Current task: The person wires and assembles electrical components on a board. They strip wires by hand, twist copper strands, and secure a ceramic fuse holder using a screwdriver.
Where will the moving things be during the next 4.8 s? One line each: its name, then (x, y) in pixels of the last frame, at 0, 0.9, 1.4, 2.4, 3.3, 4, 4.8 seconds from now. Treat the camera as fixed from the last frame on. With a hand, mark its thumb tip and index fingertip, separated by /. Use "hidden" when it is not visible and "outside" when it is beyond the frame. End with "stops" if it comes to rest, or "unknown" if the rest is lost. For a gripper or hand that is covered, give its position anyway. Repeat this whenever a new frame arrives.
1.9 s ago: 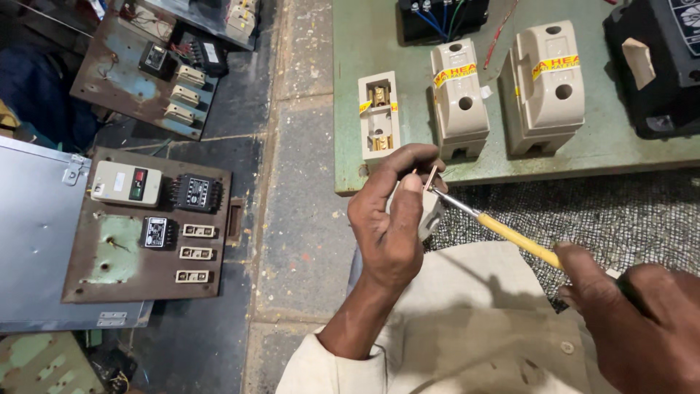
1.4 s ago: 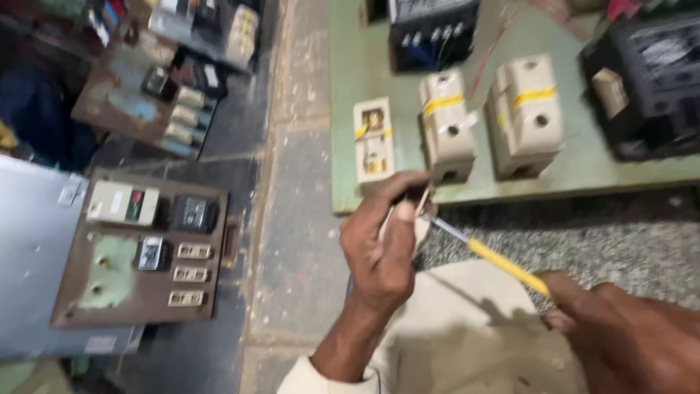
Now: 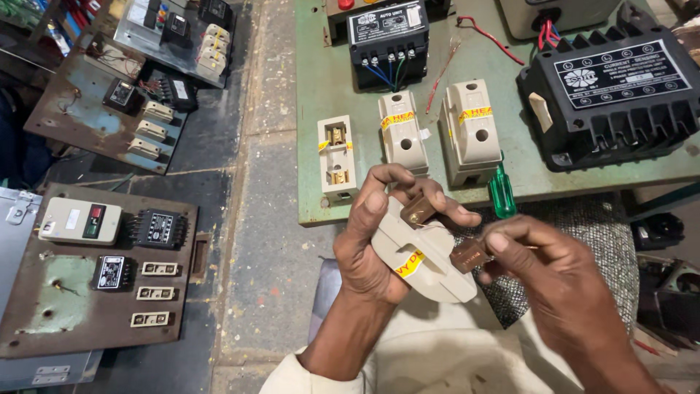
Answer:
white ceramic fuse carrier with copper blades: (421, 252) (444, 278) (441, 288) (424, 275) (422, 255) (482, 296) (475, 286)
thin copper fuse wire: hidden (516, 236) (479, 229) (457, 266) (442, 254) hidden hidden
left hand: (372, 196)/(407, 190) (466, 257)/(453, 211) (466, 261)/(467, 233) (423, 239)/(425, 238) (394, 245)/(401, 207) (489, 312)/(508, 246) (496, 312)/(495, 244)
right hand: (500, 240)/(484, 247) (555, 227)/(548, 224) (496, 197)/(497, 195) (483, 290)/(487, 291) (486, 278)/(474, 290) (524, 273)/(523, 268) (537, 299)/(519, 271)

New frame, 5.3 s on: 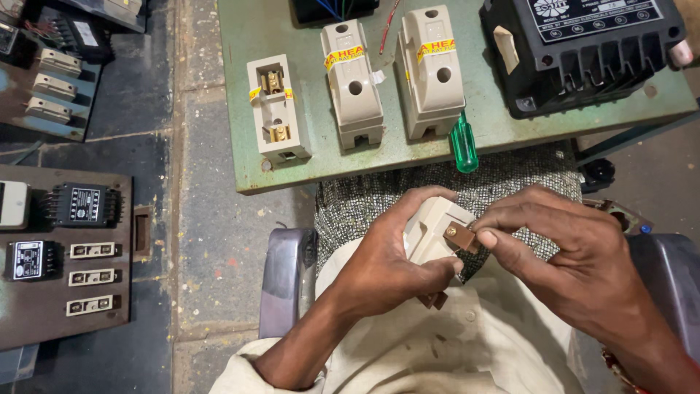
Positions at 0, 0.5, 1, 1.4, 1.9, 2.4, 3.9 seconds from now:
thin copper fuse wire: hidden hidden (465, 223) (461, 217) (453, 210) (463, 208) (458, 218)
left hand: (457, 270)/(457, 199) (449, 276)/(449, 189) (438, 280)/(445, 172) (444, 283)/(442, 165) (430, 268)/(432, 172) (430, 274)/(439, 174) (427, 279)/(441, 171)
right hand: (487, 240)/(478, 224) (468, 210)/(464, 209) (470, 189)/(467, 206) (469, 178)/(465, 195) (466, 169)/(461, 188) (476, 172)/(471, 187) (481, 185)/(476, 195)

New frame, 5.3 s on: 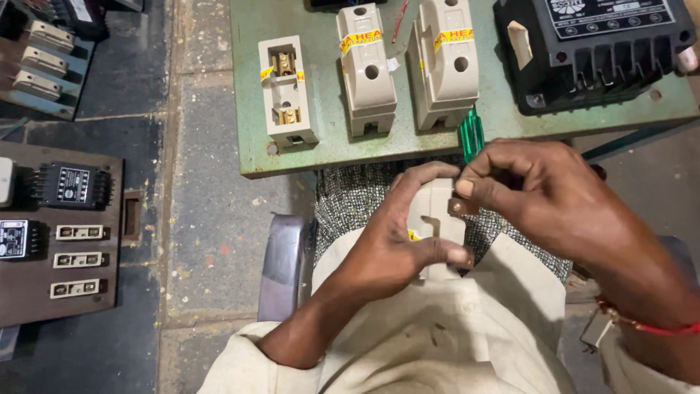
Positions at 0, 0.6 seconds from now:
white ceramic fuse carrier with copper blades: (437, 224) (423, 229)
left hand: (462, 256)/(453, 174) (454, 251)/(445, 199)
right hand: (464, 187)/(463, 196) (449, 213)/(456, 202)

